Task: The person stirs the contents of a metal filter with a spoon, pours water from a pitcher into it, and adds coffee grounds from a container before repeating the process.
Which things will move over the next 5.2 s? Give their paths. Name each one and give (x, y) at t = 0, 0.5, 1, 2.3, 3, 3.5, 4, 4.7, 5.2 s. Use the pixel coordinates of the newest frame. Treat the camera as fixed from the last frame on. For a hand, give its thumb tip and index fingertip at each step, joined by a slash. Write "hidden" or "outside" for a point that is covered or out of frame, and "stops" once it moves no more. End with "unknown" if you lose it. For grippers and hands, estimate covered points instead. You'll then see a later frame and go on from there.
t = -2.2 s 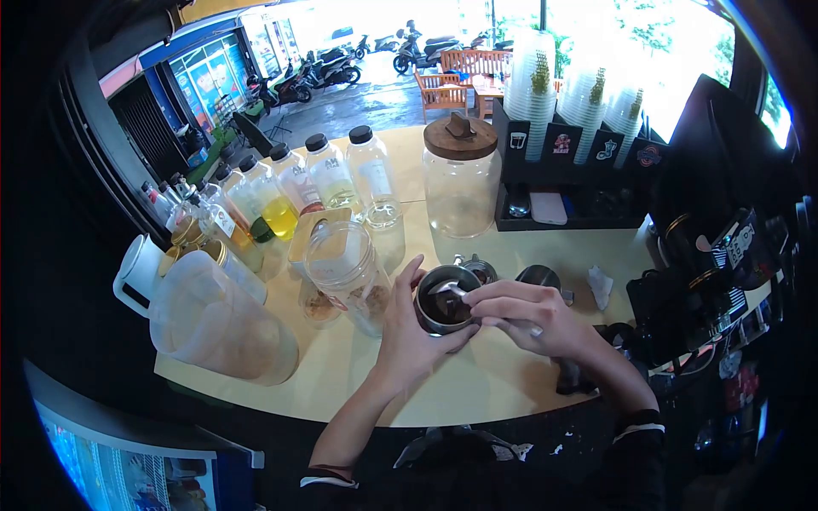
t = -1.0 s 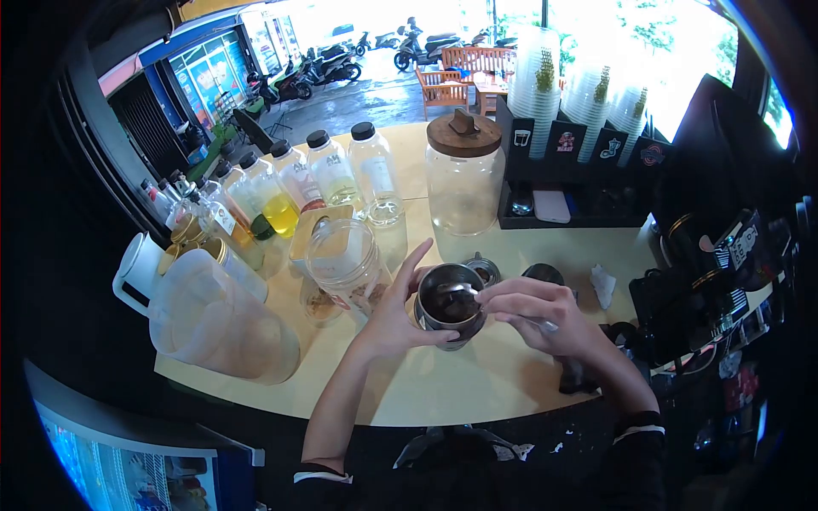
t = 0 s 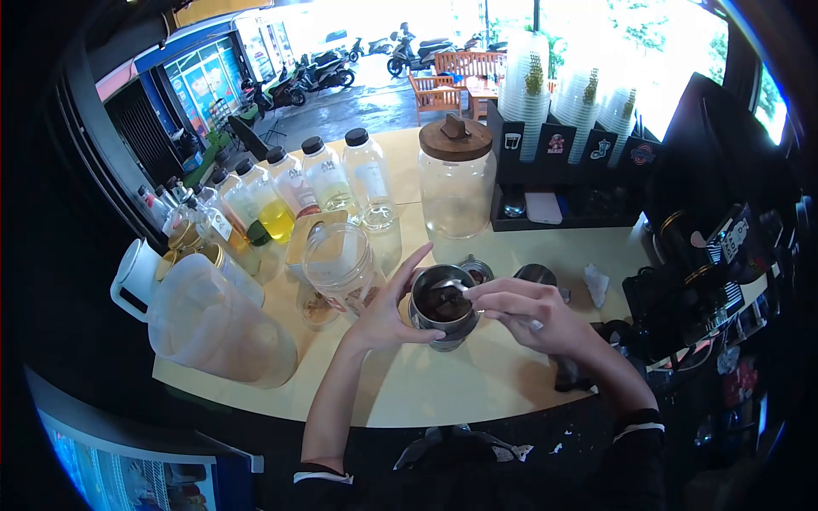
metal spoon: (488, 304) (486, 313) (487, 309) (441, 270) (400, 269) (391, 269) (393, 268) (381, 275) (383, 281)
small steel pitcher: (534, 281) (534, 281) (534, 281) (534, 281) (540, 261) (496, 247) (469, 251) (466, 253) (460, 252)
left hand: (442, 335)/(429, 241) (441, 335)/(430, 241) (457, 336)/(423, 249) (443, 283)/(440, 272) (403, 263)/(394, 251) (393, 263)/(381, 250) (397, 262)/(384, 261) (386, 270)/(370, 275) (386, 277)/(370, 282)
right hand: (484, 319)/(479, 306) (478, 327)/(474, 313) (479, 317)/(476, 308) (533, 266)/(532, 246) (572, 248)/(573, 262) (507, 213)/(532, 221) (469, 225)/(489, 216) (470, 221)/(498, 221) (458, 225)/(486, 222)

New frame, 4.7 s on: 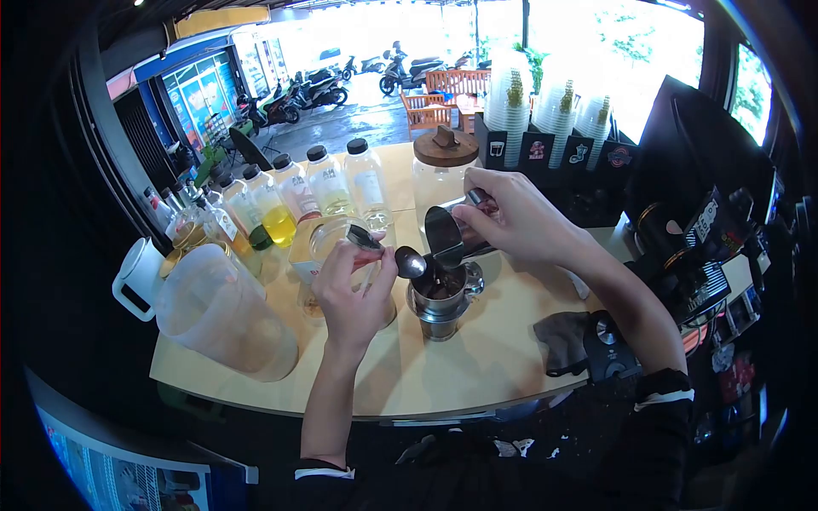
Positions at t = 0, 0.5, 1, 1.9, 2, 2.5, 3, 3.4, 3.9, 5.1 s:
metal spoon: (385, 252) (387, 257) (389, 257) (394, 261) (395, 262) (396, 261) (395, 262) (397, 259) (413, 262) (474, 278)
small steel pitcher: (456, 231) (451, 231) (473, 230) (453, 231) (457, 229) (484, 235) (475, 228) (518, 247) (518, 285) (519, 272)
left hand: (388, 248)/(375, 252) (389, 254)/(375, 258) (392, 256)/(378, 260) (396, 260)/(384, 262) (397, 261)/(384, 262) (397, 259)/(385, 261) (396, 260)/(386, 245) (400, 256)/(387, 252) (414, 259)/(404, 254) (458, 308)/(426, 262)
right hand: (459, 203)/(482, 204) (449, 208)/(472, 205) (470, 206)/(490, 203) (451, 213)/(465, 202) (453, 210)/(476, 203) (480, 212)/(503, 208) (473, 205)/(493, 204) (529, 218)/(541, 224) (540, 266)/(545, 277) (475, 288)/(466, 272)

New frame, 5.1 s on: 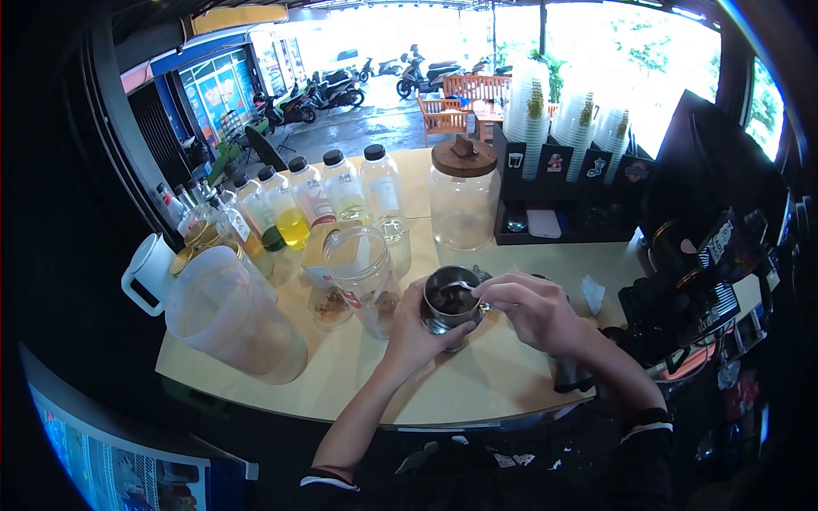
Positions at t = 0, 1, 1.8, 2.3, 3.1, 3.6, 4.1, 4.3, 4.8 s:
metal spoon: (489, 296) (496, 299) (494, 296) (506, 293) (508, 291) (508, 295) (498, 283) stops
left hand: (471, 322)/(441, 275) (474, 316)/(450, 265) (463, 317)/(452, 252) (458, 324)/(460, 254) (455, 327)/(462, 257) (456, 325)/(465, 259) (455, 325)/(470, 260) (453, 324)/(466, 258) (454, 321)/(461, 257)
right hand: (490, 306)/(482, 290) (501, 311)/(491, 300) (497, 316)/(493, 302) (522, 298)/(511, 292) (528, 275)/(509, 282) (521, 272)/(507, 278) (511, 255)/(500, 260) (501, 255)/(493, 258) (504, 250)/(495, 253)

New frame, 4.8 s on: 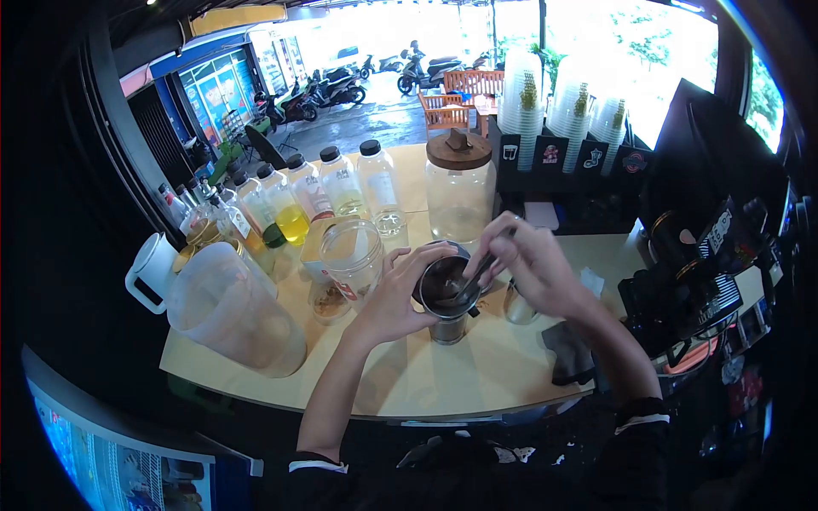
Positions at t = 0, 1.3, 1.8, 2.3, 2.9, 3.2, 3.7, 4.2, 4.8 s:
metal drip filter cup: (449, 285) (436, 273) (432, 274) (432, 281) (434, 283) (442, 283) (447, 286) (449, 289) (453, 291)
metal spoon: (481, 268) (533, 312) (504, 338) stops
small steel pitcher: (520, 303) (520, 303) (520, 303) (520, 303) (541, 271) (528, 236) (458, 231) (442, 242) (451, 244)
left hand: (446, 312)/(451, 247) (450, 297)/(426, 243) (453, 294)/(421, 248) (453, 301)/(419, 254) (452, 303)/(419, 255) (458, 307)/(428, 252) (464, 309)/(441, 257) (465, 313)/(445, 262) (470, 316)/(449, 265)
right hand: (491, 238)/(482, 242) (560, 317)/(552, 317) (520, 358)/(515, 348) (561, 296)/(562, 283) (561, 260)/(562, 267) (549, 211)/(554, 221) (473, 199)/(493, 197) (449, 216)/(474, 208) (451, 225)/(471, 210)

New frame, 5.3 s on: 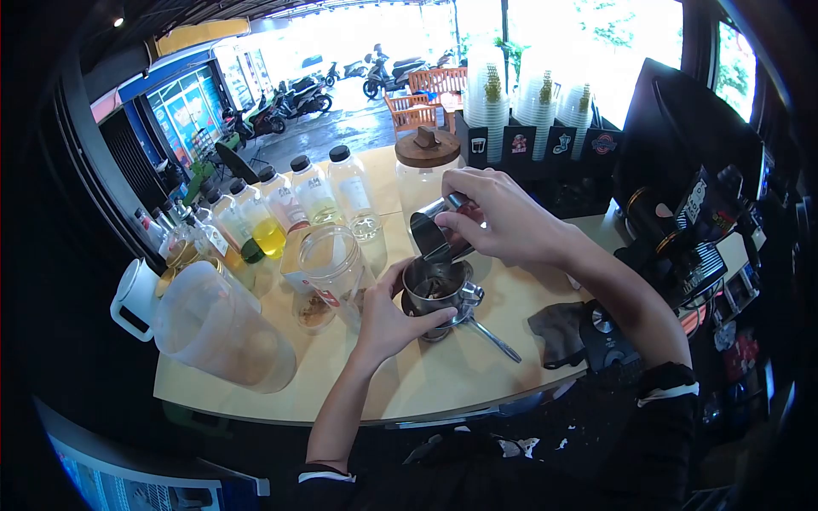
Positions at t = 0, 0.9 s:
left hand: (455, 310)/(423, 258) (443, 303)/(405, 251)

